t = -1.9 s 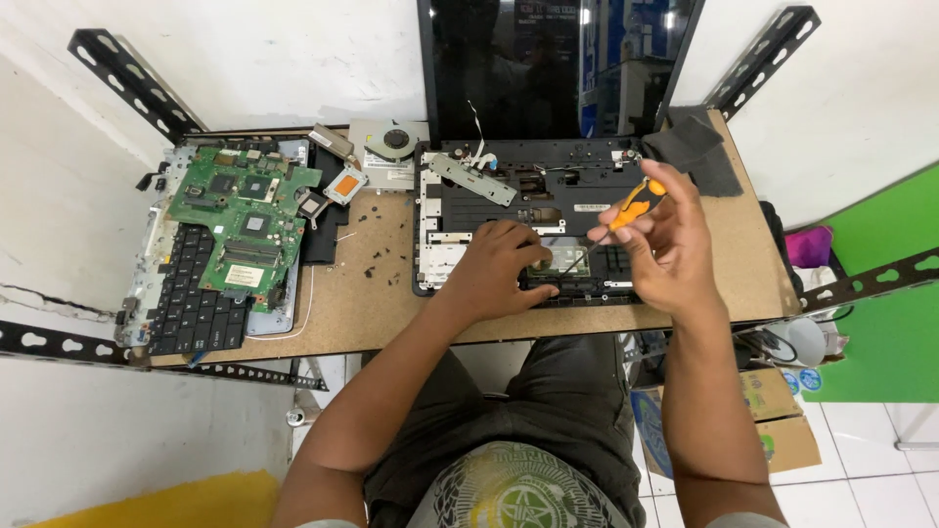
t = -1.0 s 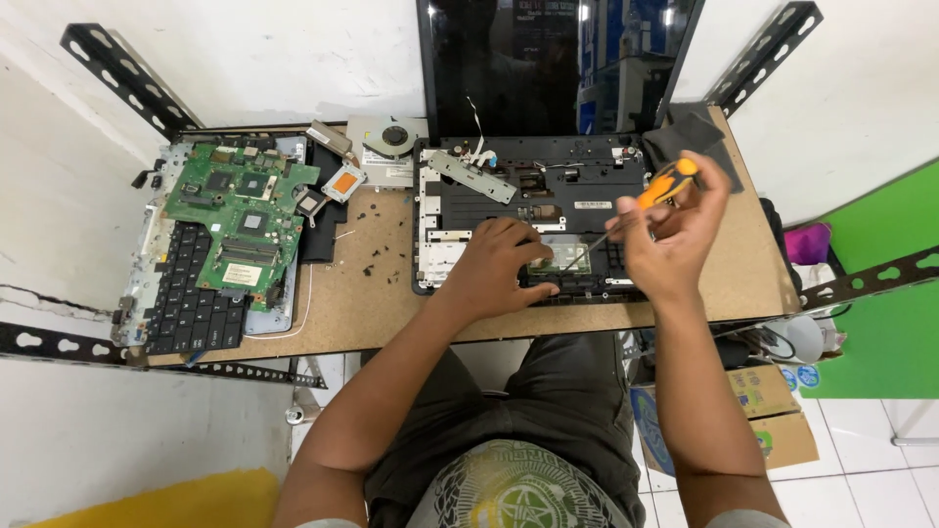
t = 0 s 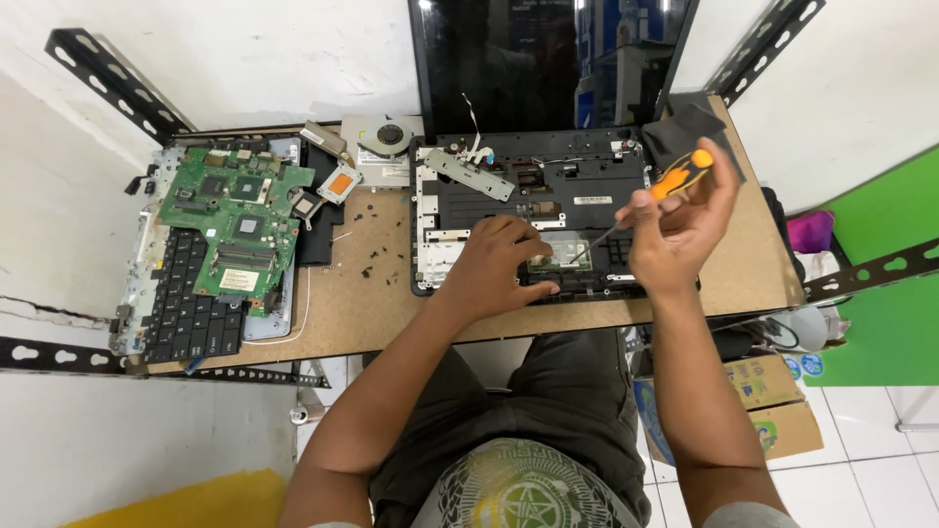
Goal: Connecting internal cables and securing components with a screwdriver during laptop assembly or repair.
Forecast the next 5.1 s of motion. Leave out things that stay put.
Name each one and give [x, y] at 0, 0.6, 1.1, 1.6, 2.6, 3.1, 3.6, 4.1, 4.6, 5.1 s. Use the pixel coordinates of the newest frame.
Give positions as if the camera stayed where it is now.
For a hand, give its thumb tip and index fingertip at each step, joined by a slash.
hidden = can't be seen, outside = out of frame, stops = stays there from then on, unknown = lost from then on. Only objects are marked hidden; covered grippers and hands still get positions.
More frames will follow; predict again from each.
orange and black screwdriver: [660, 191] [679, 186] [671, 183] [671, 191] [678, 190] [659, 215] [622, 271] [635, 319] [614, 308] [615, 312]
left hand: [553, 287]/[549, 255] [553, 288]/[547, 252] [554, 284]/[542, 267] [552, 285]/[542, 256] [555, 287]/[544, 249] [546, 290]/[550, 248] [552, 289]/[559, 234] [567, 275]/[561, 230] [564, 274]/[561, 230] [560, 279]/[556, 241]
right hand: [645, 188]/[710, 143] [677, 168]/[729, 148] [664, 173]/[717, 147] [664, 177]/[716, 153] [663, 170]/[684, 139] [618, 211]/[626, 176] [585, 283]/[595, 243] [619, 288]/[608, 315] [627, 260]/[606, 273] [624, 259]/[603, 274]

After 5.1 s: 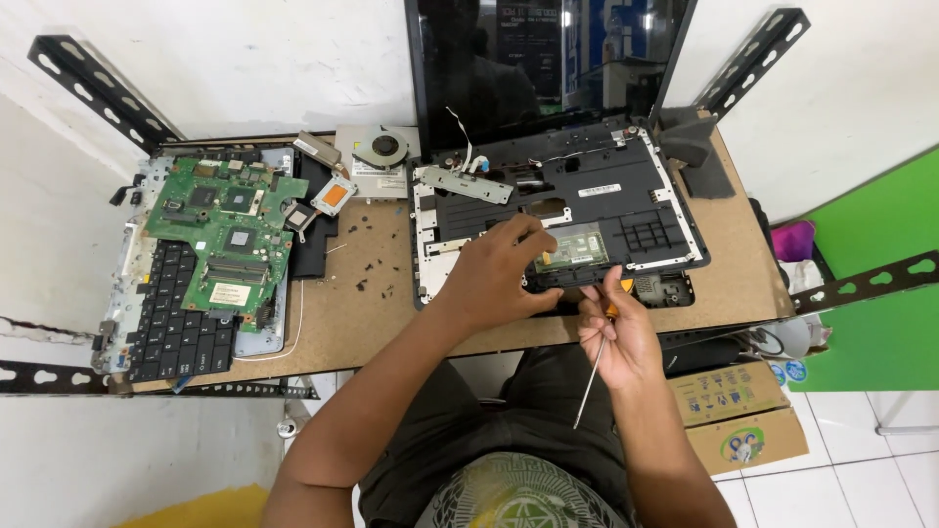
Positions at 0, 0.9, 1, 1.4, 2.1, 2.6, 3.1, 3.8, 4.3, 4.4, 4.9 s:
orange and black screwdriver: [609, 323] [606, 324] [605, 325] [603, 323] [605, 324] [624, 347] [645, 322] [725, 185] [653, 73] [648, 73] [651, 62]
black laptop palmrest cover: [550, 214] [549, 215] [547, 216] [545, 217] [543, 217] [543, 220] [551, 203] [570, 126] [563, 106] stops
left hand: [556, 291]/[552, 253] [553, 292]/[545, 267] [550, 296]/[545, 269] [540, 290]/[534, 274] [540, 287]/[535, 276] [538, 297]/[533, 280] [546, 254]/[538, 244] [569, 94]/[518, 134] [543, 56]/[532, 88] [545, 60]/[547, 61] [536, 73]/[545, 55]
right hand: [617, 270]/[598, 285] [609, 276]/[598, 288] [607, 274]/[597, 288] [608, 278]/[595, 289] [607, 279]/[595, 287] [638, 314]/[621, 308] [648, 287]/[636, 287] [684, 162]/[685, 152] [612, 78]/[617, 39] stops

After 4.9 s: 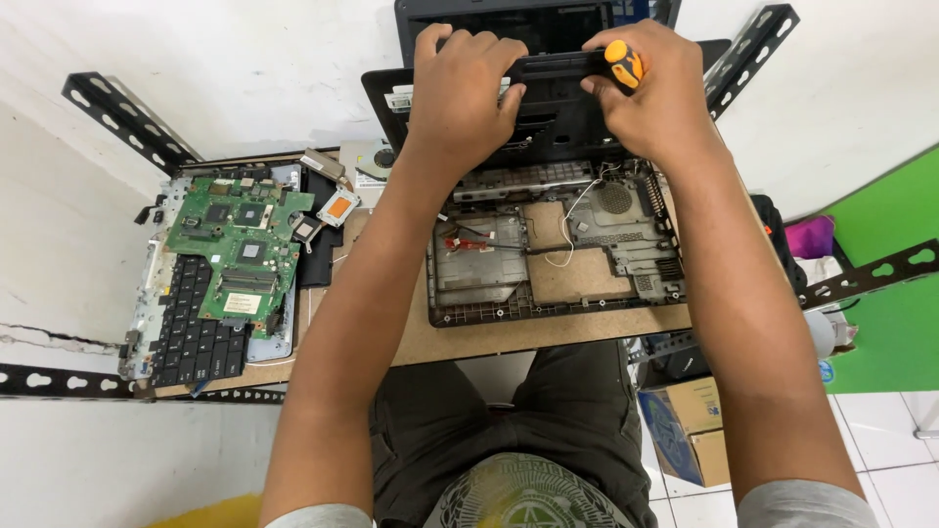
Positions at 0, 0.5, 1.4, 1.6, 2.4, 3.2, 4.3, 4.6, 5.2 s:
orange and black screwdriver: [627, 67] [641, 87] [627, 283] [630, 288] [671, 233] [679, 219] [702, 221] [615, 237] [578, 251]
black laptop palmrest cover: [543, 109] [538, 122] [542, 217] [539, 230] [531, 234] stops
left hand: [517, 83]/[523, 66] [528, 92]/[522, 83] [553, 266]/[546, 269] [551, 287]/[545, 291] [495, 251]/[527, 238] [447, 179]/[462, 183] [420, 198]/[445, 189] [413, 194]/[433, 221] [414, 188]/[435, 210]
right hand: [589, 78]/[588, 51] [593, 88]/[590, 65] [609, 275]/[588, 257] [594, 294]/[587, 272] [666, 192]/[648, 190] [689, 179]/[669, 165] [699, 176]/[710, 188] [580, 250]/[582, 236] [557, 259]/[554, 239]

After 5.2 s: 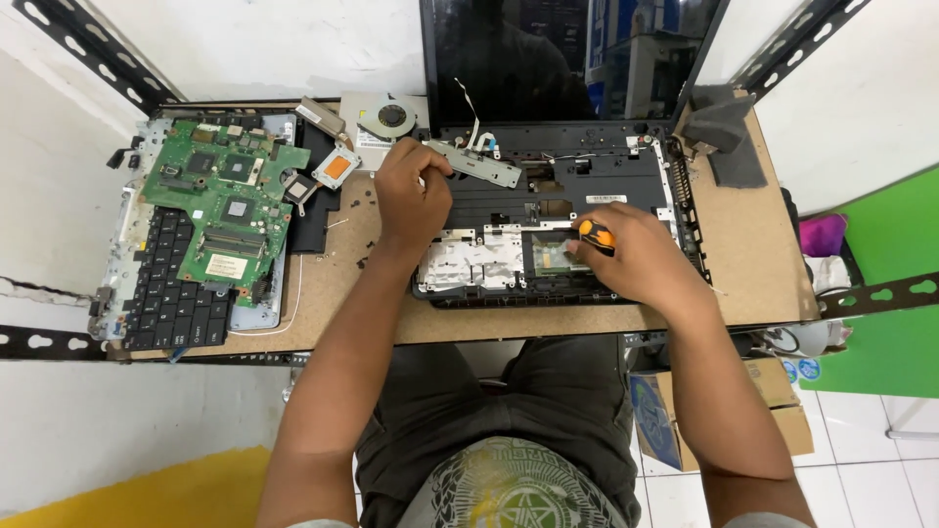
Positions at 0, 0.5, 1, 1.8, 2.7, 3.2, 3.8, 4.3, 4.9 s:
orange and black screwdriver: [600, 238] [576, 246] [596, 233] [616, 270] [621, 275] [637, 241] [732, 158] [704, 162] [704, 162]
black laptop palmrest cover: [550, 214] [550, 214] [550, 214] [544, 216] [549, 208] [546, 179] [540, 157] stops
left hand: [425, 152]/[447, 179] [428, 153]/[449, 180] [427, 154]/[448, 179] [455, 168]/[468, 180] [440, 159]/[409, 122] [406, 139]/[402, 110] [392, 115]/[374, 87] [396, 129]/[375, 89] [393, 124]/[375, 92]
right hand: [576, 245]/[574, 222] [548, 253]/[535, 228] [570, 245]/[558, 221] [594, 282]/[593, 270] [591, 295]/[602, 280] [604, 248]/[603, 237] [791, 116]/[722, 146] [746, 115]/[689, 161] [747, 120]/[681, 150]

